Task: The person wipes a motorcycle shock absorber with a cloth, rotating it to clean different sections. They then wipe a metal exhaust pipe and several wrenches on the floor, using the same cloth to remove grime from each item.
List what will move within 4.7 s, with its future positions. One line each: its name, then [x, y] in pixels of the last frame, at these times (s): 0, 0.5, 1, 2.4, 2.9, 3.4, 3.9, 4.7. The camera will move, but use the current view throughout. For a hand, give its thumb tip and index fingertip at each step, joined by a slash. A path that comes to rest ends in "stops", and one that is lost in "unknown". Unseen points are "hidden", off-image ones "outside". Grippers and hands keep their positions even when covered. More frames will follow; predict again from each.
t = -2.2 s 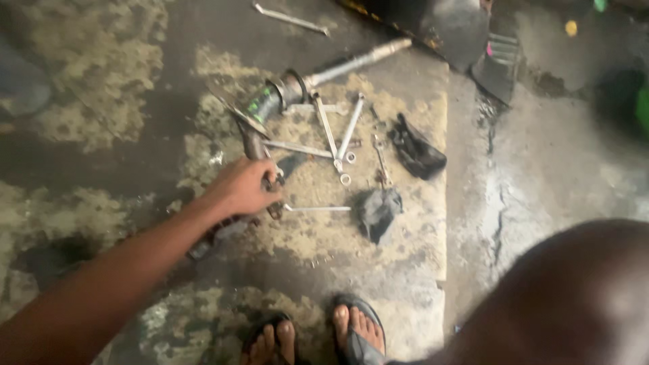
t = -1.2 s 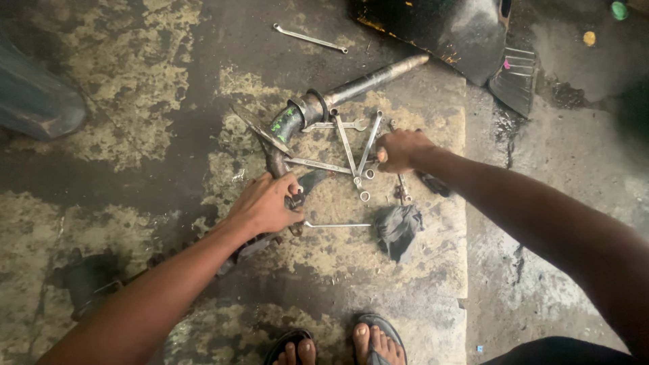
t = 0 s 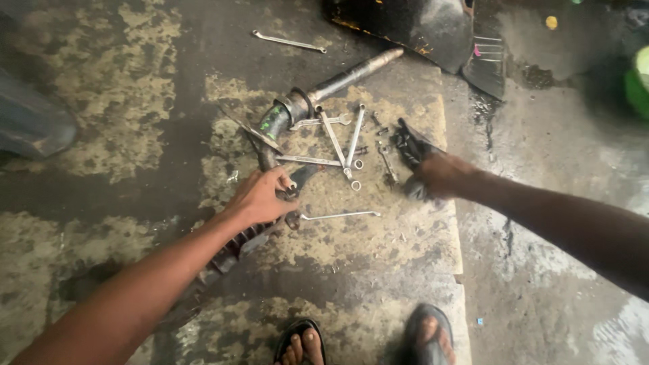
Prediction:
shock absorber and metal pipe assembly: [268, 159] [267, 162] [264, 160] [245, 146] stops
grey cloth: [419, 189] [412, 209] [412, 209] [422, 195] [440, 188] [432, 192] stops
long silver ring wrench: [336, 145] [336, 145] [336, 145] [336, 145] [336, 145] [334, 149] [377, 109] [395, 160]
left hand: [296, 205]/[285, 185] [297, 211]/[284, 184] [293, 211]/[282, 183] [274, 201]/[264, 168] [273, 178]/[265, 177] stops
right hand: [410, 194]/[415, 193] [353, 200]/[339, 166] [398, 198]/[400, 189] [407, 180]/[405, 172] [406, 180]/[412, 173] [361, 183]/[360, 168] [400, 115]/[400, 120] [357, 147]/[364, 137]

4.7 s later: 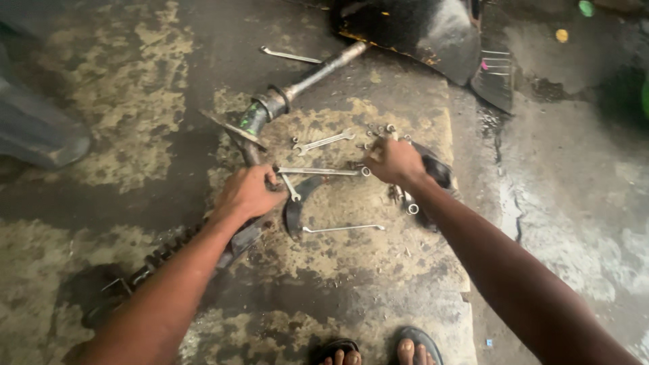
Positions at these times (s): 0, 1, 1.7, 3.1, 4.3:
right hand: [365, 160]/[372, 150] [300, 172]/[288, 172] [289, 186]/[283, 186] [274, 176]/[281, 190] [278, 176]/[285, 193]

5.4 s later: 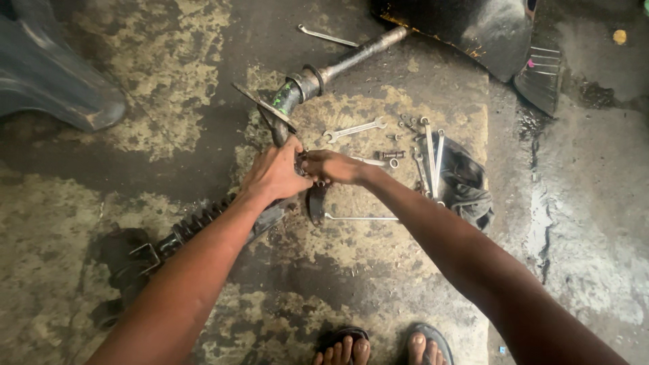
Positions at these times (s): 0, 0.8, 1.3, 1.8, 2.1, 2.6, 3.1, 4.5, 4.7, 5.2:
right hand: [304, 162]/[305, 161] [299, 158]/[308, 172] [302, 161]/[309, 172] [302, 159]/[302, 166] [300, 155]/[308, 175] [299, 160]/[307, 173] [300, 162]/[300, 169] stops

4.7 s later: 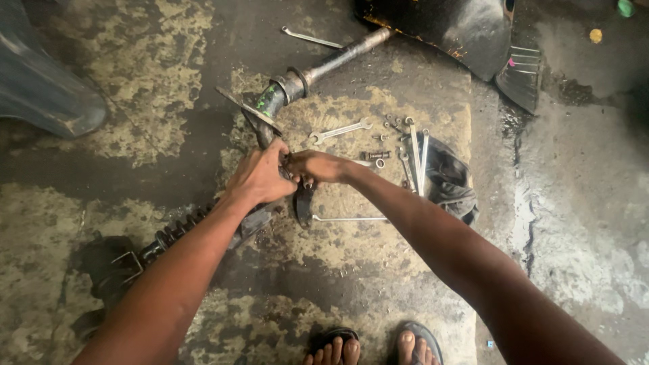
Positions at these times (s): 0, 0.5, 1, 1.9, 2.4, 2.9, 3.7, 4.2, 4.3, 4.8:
dark patterned rag: [446, 165] [446, 165] [446, 165] [446, 165] [446, 165] [446, 165] [446, 165] [443, 167] [443, 170] [322, 188]
right hand: [292, 165]/[289, 173] [292, 167]/[290, 175] [290, 166]/[296, 179] [287, 163]/[290, 171] [291, 168]/[291, 176] [296, 169]/[294, 178] [288, 170]/[291, 181] [435, 168]/[449, 159] [439, 161]/[452, 159] [300, 173]/[292, 164]

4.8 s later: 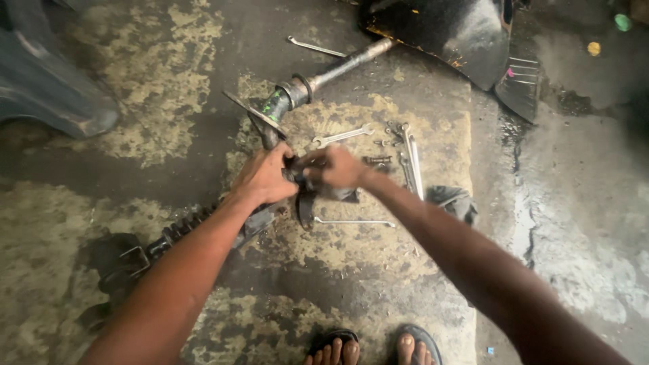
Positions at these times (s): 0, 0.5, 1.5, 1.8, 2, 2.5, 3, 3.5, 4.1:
grey cloth: [451, 204] [451, 204] [451, 204] [451, 204] [451, 204] [451, 204] [451, 204] [457, 204] [376, 139]
dark patterned rag: [327, 185] [322, 186] [316, 164] [336, 161] [381, 132] [446, 162] [446, 157] [450, 169] [450, 169]
long silver ring wrench: [412, 163] [412, 163] [412, 163] [412, 163] [412, 163] [412, 163] [412, 163] [418, 166] [399, 117]
left hand: [292, 186]/[287, 154] [293, 181]/[285, 155] [309, 135]/[299, 151] [324, 150]/[325, 145] [315, 153]/[312, 140] [304, 169]/[290, 165] [310, 169]/[297, 166] [335, 172]/[323, 169] [372, 162]/[362, 174]
right hand: [305, 172]/[297, 163] [298, 180]/[295, 167] [322, 118]/[311, 126] [347, 100]/[346, 108] [391, 89]/[377, 88] [427, 142]/[434, 125] [440, 180]/[450, 172] [415, 175]/[420, 160] [394, 131]/[402, 119]

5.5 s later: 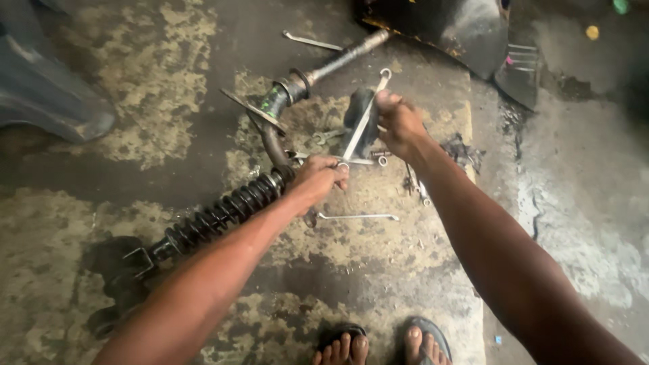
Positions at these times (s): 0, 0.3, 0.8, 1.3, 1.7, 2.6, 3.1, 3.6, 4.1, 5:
grey cloth: [362, 122] [357, 124] [335, 134] [344, 121] [331, 142] [331, 139] [354, 146] [338, 145] [357, 155] [374, 153]
long silver ring wrench: [364, 121] [363, 104] [348, 105] [352, 137] [338, 142] [342, 98] [370, 95] [350, 91] [347, 86] [292, 108]
left hand: [344, 171]/[345, 181] [346, 154]/[349, 162] [339, 152]/[343, 159] [339, 169]/[339, 178] [335, 159]/[334, 170] [331, 157]/[319, 153] [340, 147]/[339, 151] [332, 124]/[349, 136] [338, 96]/[338, 113] [311, 118]/[314, 107]
right hand: [381, 100]/[385, 98] [377, 121]/[375, 107] [348, 133]/[338, 135] [368, 103]/[353, 103] [337, 130]/[326, 140] [340, 136]/[329, 130] [367, 122]/[361, 119] [340, 117]/[329, 114] [359, 123]/[363, 126] [376, 133]/[359, 132]

